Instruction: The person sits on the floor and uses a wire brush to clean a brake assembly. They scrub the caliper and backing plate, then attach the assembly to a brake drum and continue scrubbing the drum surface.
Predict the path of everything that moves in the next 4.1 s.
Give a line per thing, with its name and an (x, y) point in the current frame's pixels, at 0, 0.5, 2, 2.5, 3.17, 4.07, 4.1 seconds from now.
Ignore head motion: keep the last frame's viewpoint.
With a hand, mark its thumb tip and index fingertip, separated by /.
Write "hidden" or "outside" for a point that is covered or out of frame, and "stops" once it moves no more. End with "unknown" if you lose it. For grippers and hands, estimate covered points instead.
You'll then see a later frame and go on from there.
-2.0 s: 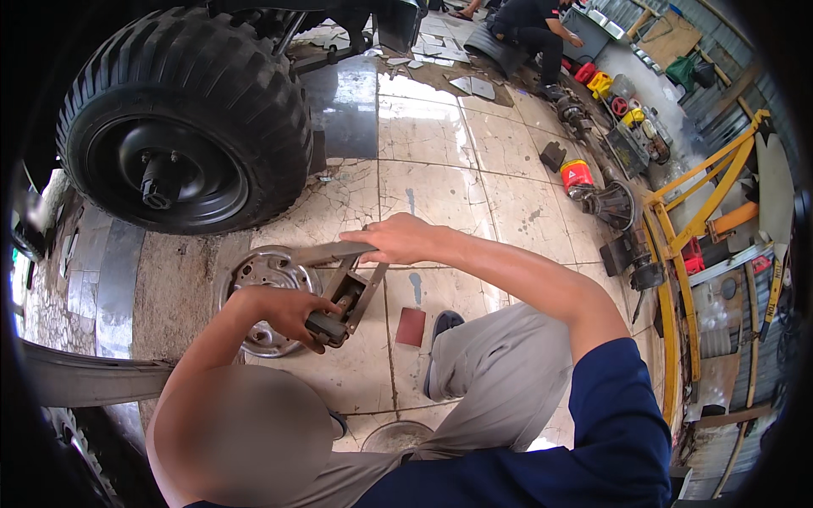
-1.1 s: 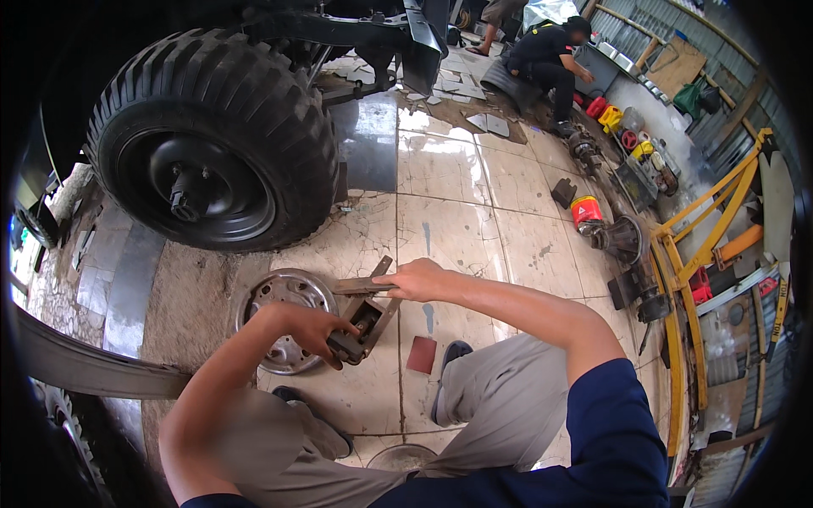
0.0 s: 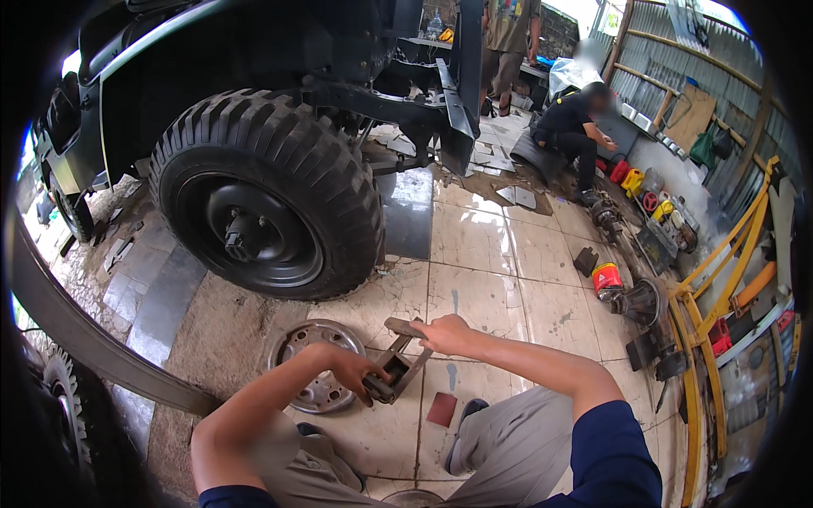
wooden-handled wire brush: (410, 329) (402, 336) (402, 336) (390, 294) (411, 333) (391, 296) (390, 321)
right hand: (421, 349)/(413, 329) (423, 346)/(415, 332) (420, 345)/(413, 330) (415, 321)/(409, 302) (429, 345)/(420, 331) (424, 337)/(410, 319) (427, 347)/(412, 332)

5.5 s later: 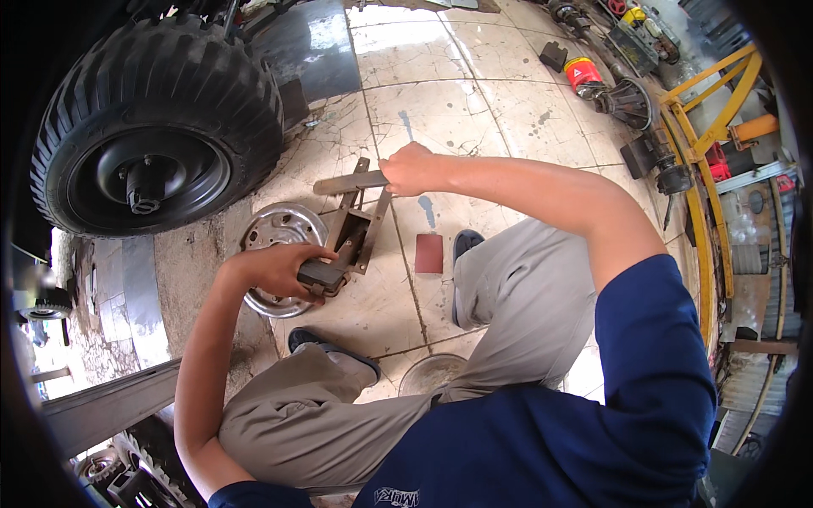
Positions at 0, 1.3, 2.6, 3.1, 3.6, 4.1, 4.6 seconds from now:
wooden-handled wire brush: (353, 183) (356, 183) (359, 151) (374, 153) (374, 154) (378, 156) (381, 154)
rusty pedal and bracket assembly: (351, 236) (348, 239) (353, 217) (321, 209) stops
round metal brake backing plate: (285, 257) (285, 257) (285, 257) (285, 257) (285, 257) (278, 259) (277, 278)
left hand: (317, 308)/(332, 257) (319, 307)/(333, 258) (343, 272)/(345, 235) (234, 206)/(257, 168) (265, 267)/(257, 253) (310, 247)/(291, 255) (272, 263)/(272, 280)
right hand: (390, 193)/(395, 176) (399, 202)/(411, 184) (394, 152)/(407, 138) (407, 165)/(434, 157) (420, 160)/(441, 154) (418, 166)/(444, 160) (414, 163)/(438, 156)

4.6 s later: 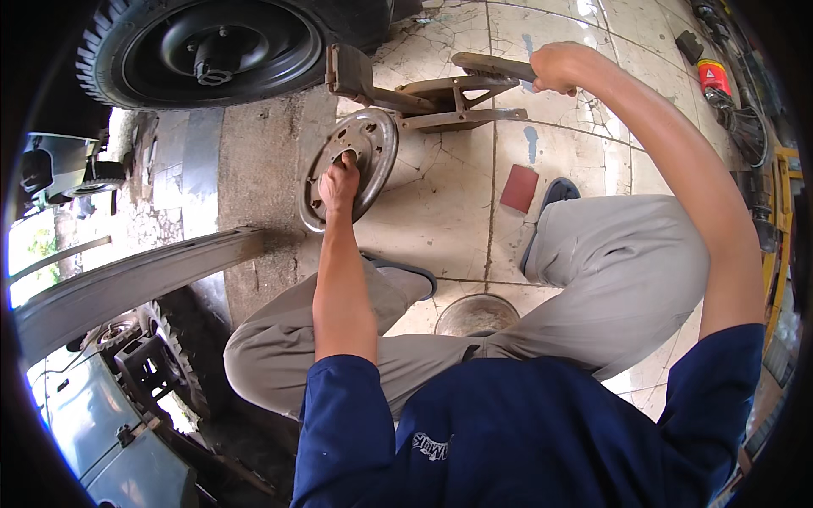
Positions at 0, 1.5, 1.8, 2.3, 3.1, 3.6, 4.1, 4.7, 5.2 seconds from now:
wooden-handled wire brush: (498, 66) (519, 52) (543, 45) (543, 57) (508, 47) (483, 85) (474, 93) (475, 121) (478, 132)
round metal brake backing plate: (348, 168) (562, 53) (509, 47) (494, 48) (455, 49) (485, 24) (576, 30) (559, 33) (553, 39)
left hand: (346, 151)/(342, 169) outside/(466, 21) outside/(465, 11) outside/(456, 12) outside outside outside outside outside
right hand: (533, 87)/(561, 89) (550, 67)/(545, 59) (570, 64)/(575, 62) (574, 71)/(581, 71) (523, 96)/(518, 97) (483, 135)/(490, 124) (466, 140)/(486, 120) (470, 159)/(485, 145) (469, 166)/(484, 150)

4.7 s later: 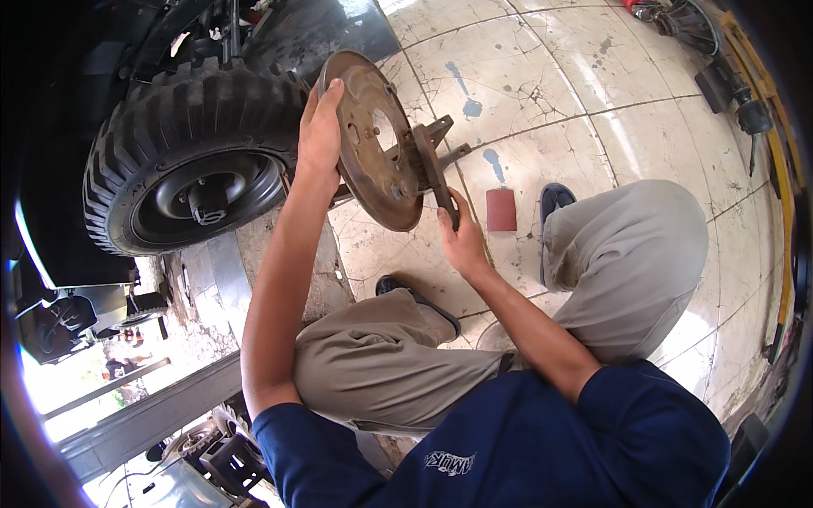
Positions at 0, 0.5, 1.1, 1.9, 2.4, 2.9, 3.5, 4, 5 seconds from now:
wooden-handled wire brush: (433, 174) (442, 180) (433, 179) (429, 175) (431, 180) (438, 183) (450, 176) stops
left hand: (341, 80)/(346, 73) (344, 80)/(326, 60) (329, 79)/(327, 58) (323, 80)/(323, 61) (321, 87)/(319, 71) (322, 85)/(318, 74) (324, 82)/(319, 76) (328, 78)/(322, 73) (332, 81)/(321, 74)
right hand: (440, 210)/(452, 189) (445, 214)/(455, 193) (441, 218)/(450, 198) (439, 213)/(449, 191) (442, 219)/(454, 193) (455, 213)/(465, 191) stops

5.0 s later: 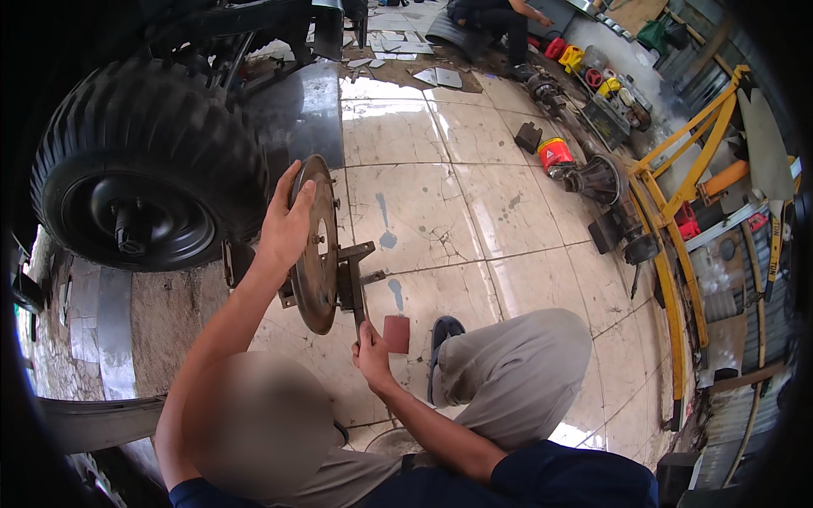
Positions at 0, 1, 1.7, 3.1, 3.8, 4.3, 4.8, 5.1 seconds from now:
left hand: (317, 177)/(301, 164) (344, 203)/(344, 179) (340, 204)/(344, 189) (343, 201)/(351, 187) (333, 204)/(342, 190) (338, 204)/(346, 190) (344, 203)/(349, 190) (348, 199)/(353, 186)
right hand: (363, 324)/(362, 315) (361, 321)/(368, 309) (365, 321)/(366, 310) (365, 315)/(369, 301) (359, 321)/(361, 306) (363, 323)/(365, 310) stops

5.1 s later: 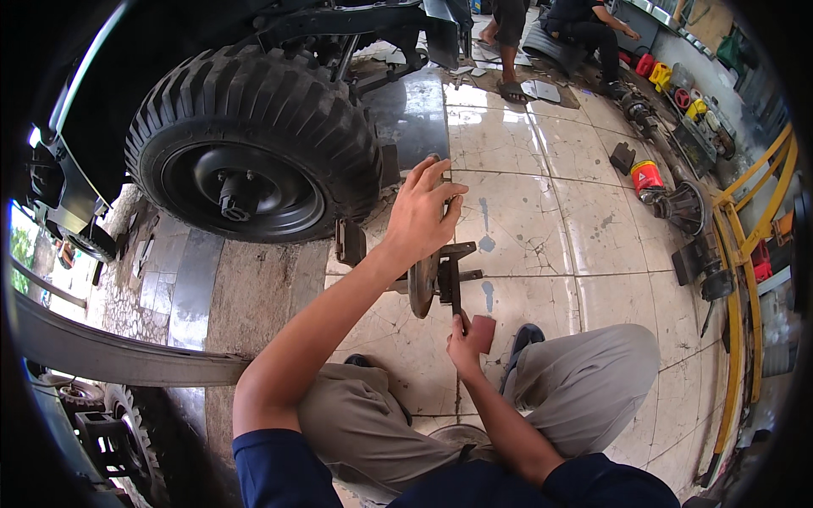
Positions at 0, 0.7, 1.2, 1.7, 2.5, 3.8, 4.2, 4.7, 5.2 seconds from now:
left hand: (456, 200)/(461, 189) (431, 178)/(425, 163) (429, 177)/(432, 167) (445, 180)/(430, 176) (446, 181)/(435, 187) (441, 193)/(431, 165) (439, 188)/(434, 164) stops

